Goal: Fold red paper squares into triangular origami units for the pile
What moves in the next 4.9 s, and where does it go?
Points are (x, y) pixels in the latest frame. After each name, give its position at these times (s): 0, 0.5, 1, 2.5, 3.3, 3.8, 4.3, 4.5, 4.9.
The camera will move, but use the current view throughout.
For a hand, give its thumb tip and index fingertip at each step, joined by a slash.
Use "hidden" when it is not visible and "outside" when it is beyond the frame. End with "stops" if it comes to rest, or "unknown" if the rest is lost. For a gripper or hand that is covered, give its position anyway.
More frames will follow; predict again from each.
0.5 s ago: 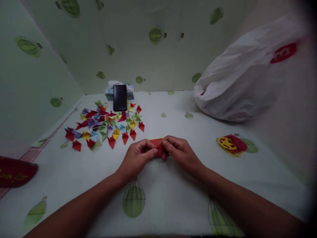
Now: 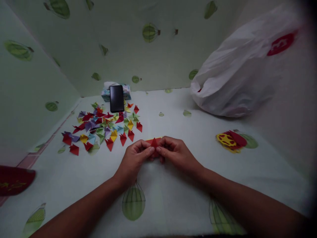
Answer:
partly folded red origami paper: (155, 146) (154, 147) (151, 155) (156, 145) (155, 145) (153, 146) (154, 146) (153, 147) (154, 150)
left hand: (155, 148)/(152, 152) (156, 148)/(152, 152) (151, 142)/(150, 153) (154, 147)/(151, 154) (153, 147)/(150, 147) (150, 145)/(150, 146) (152, 145)/(149, 142) (152, 144)/(152, 150) (153, 145)/(151, 152)
right hand: (154, 148)/(157, 152) (153, 152)/(157, 157) (153, 157)/(158, 161) (155, 145)/(159, 150) (156, 147)/(158, 147) (158, 148)/(155, 148) (155, 147)/(158, 152) (156, 148)/(160, 153) (154, 149)/(160, 156)

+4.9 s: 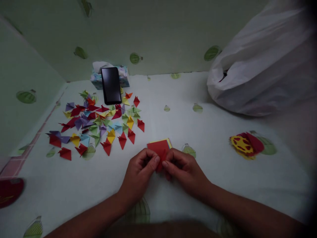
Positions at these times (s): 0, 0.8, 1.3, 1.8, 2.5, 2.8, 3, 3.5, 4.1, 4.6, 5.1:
left hand: (160, 156)/(157, 164) (164, 161)/(159, 168) (158, 151)/(155, 160) (163, 159)/(158, 167) (163, 161)/(157, 168) (160, 158)/(157, 167) (152, 150)/(152, 160) (156, 160)/(160, 161) (163, 160)/(160, 170) (160, 158)/(159, 167) (162, 160)/(163, 169)
right hand: (161, 162)/(169, 170) (164, 156)/(168, 162) (164, 154)/(169, 160) (161, 161)/(165, 167) (161, 162)/(165, 167) (162, 160)/(166, 167) (164, 157)/(170, 166) (170, 151)/(169, 164) (164, 159)/(170, 163) (165, 158)/(169, 162) (164, 161)/(172, 166)

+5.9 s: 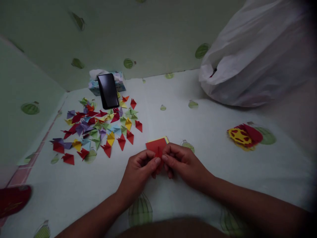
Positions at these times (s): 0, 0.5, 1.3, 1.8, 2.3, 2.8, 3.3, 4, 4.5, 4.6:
partly folded red origami paper: (159, 157) (163, 159) (164, 159) (161, 159) (160, 155) (158, 154) (157, 157) (160, 166) stops
left hand: (161, 158)/(159, 166) (164, 162)/(159, 169) (162, 159)/(156, 172) (160, 158)/(157, 167) (162, 160)/(161, 163) (161, 160)/(158, 164) (161, 163)/(158, 166) (159, 165)/(158, 166) (163, 169)/(159, 168) (163, 168)/(159, 168)
right hand: (160, 157)/(167, 162) (163, 152)/(170, 161) (165, 151)/(170, 159) (161, 156)/(168, 164) (160, 156)/(168, 163) (159, 159)/(165, 162) (162, 159)/(162, 161) (160, 171)/(164, 170) (164, 160)/(166, 163) (164, 160)/(166, 159)

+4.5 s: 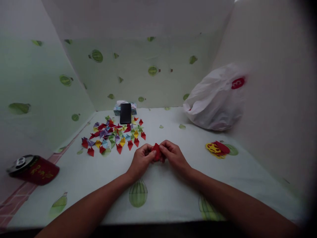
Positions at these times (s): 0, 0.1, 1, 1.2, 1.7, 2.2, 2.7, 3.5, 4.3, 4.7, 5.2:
left hand: (158, 151)/(156, 153) (158, 152)/(155, 154) (157, 151)/(152, 153) (157, 150)/(153, 151) (157, 150)/(153, 148) (156, 147)/(159, 150) (153, 145)/(157, 149) (153, 146)/(157, 148) (156, 148)/(158, 150) (155, 149)/(158, 152) (155, 147)/(157, 150)
right hand: (159, 146)/(160, 151) (159, 147)/(160, 149) (161, 148)/(160, 153) (161, 148)/(159, 152) (161, 149)/(156, 151) (160, 150)/(153, 151) (158, 152)/(153, 154) (156, 154)/(152, 155) (157, 149)/(157, 150) stops

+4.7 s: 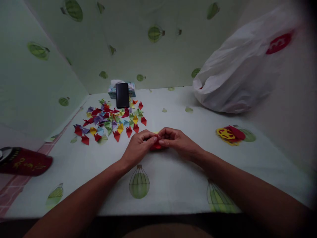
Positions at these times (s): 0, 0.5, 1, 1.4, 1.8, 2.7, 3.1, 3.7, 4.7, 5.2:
right hand: (158, 142)/(159, 139) (159, 140)/(162, 140) (159, 140)/(163, 141) (159, 141)/(164, 142) (159, 140)/(164, 141) (158, 141)/(163, 144) stops

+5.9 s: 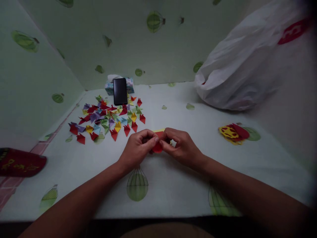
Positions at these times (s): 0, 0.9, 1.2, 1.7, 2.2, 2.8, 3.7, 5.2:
left hand: (161, 138)/(158, 142) (160, 137)/(157, 140) (160, 138)/(158, 140) (160, 138)/(158, 140) (160, 138)/(158, 141) (160, 138)/(158, 141) (160, 140)/(157, 142) (160, 145)/(158, 146)

